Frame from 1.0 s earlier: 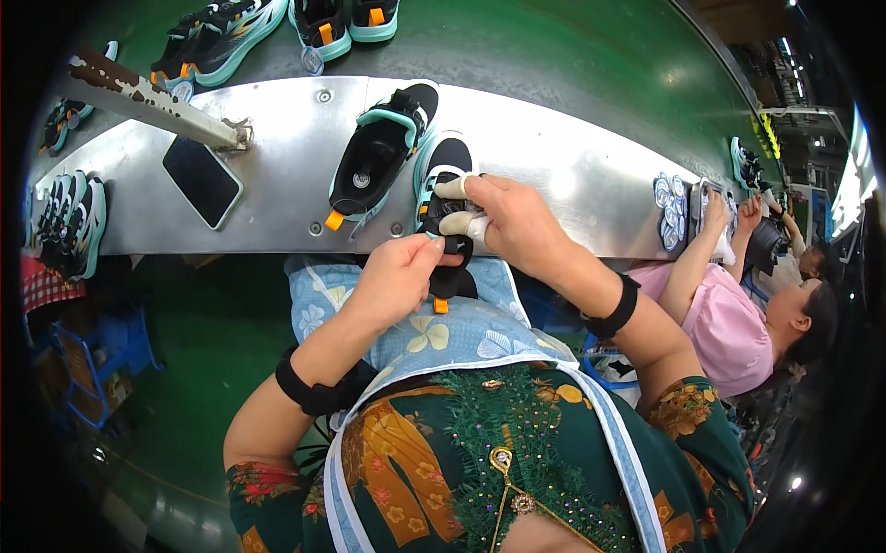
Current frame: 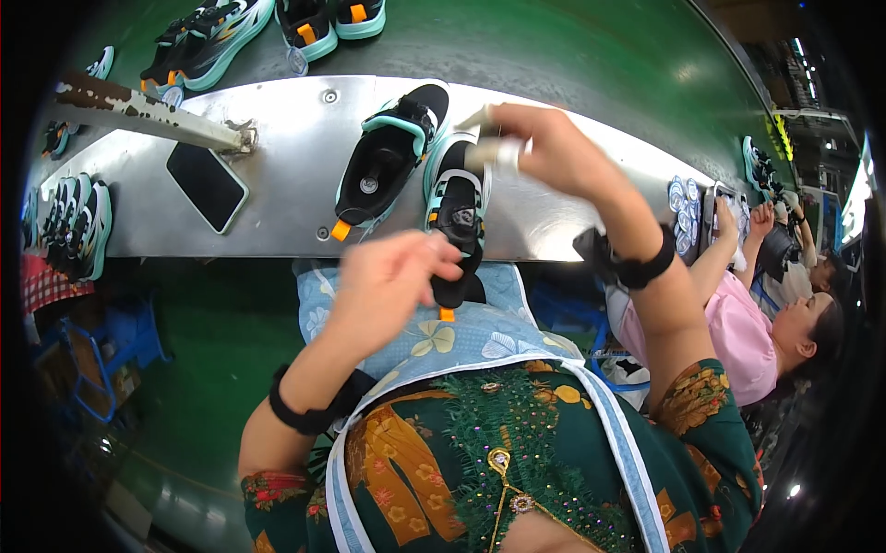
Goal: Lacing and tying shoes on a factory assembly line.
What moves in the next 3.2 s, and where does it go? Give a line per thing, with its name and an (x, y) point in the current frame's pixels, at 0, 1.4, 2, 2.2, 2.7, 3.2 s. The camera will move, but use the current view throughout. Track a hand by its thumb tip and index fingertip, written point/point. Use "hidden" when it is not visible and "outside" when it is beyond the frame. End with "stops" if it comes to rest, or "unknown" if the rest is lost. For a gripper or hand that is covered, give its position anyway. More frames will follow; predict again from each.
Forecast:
black and mint sneaker with orange heel tab: (389, 155) (410, 213) stops
left hand: (421, 230)/(433, 242) (395, 225)/(392, 234) stops
right hand: (470, 178)/(450, 136) (406, 203)/(386, 161) (410, 198)/(404, 163) (407, 205)/(405, 164) (406, 204)/(403, 168) (402, 206)/(404, 175)

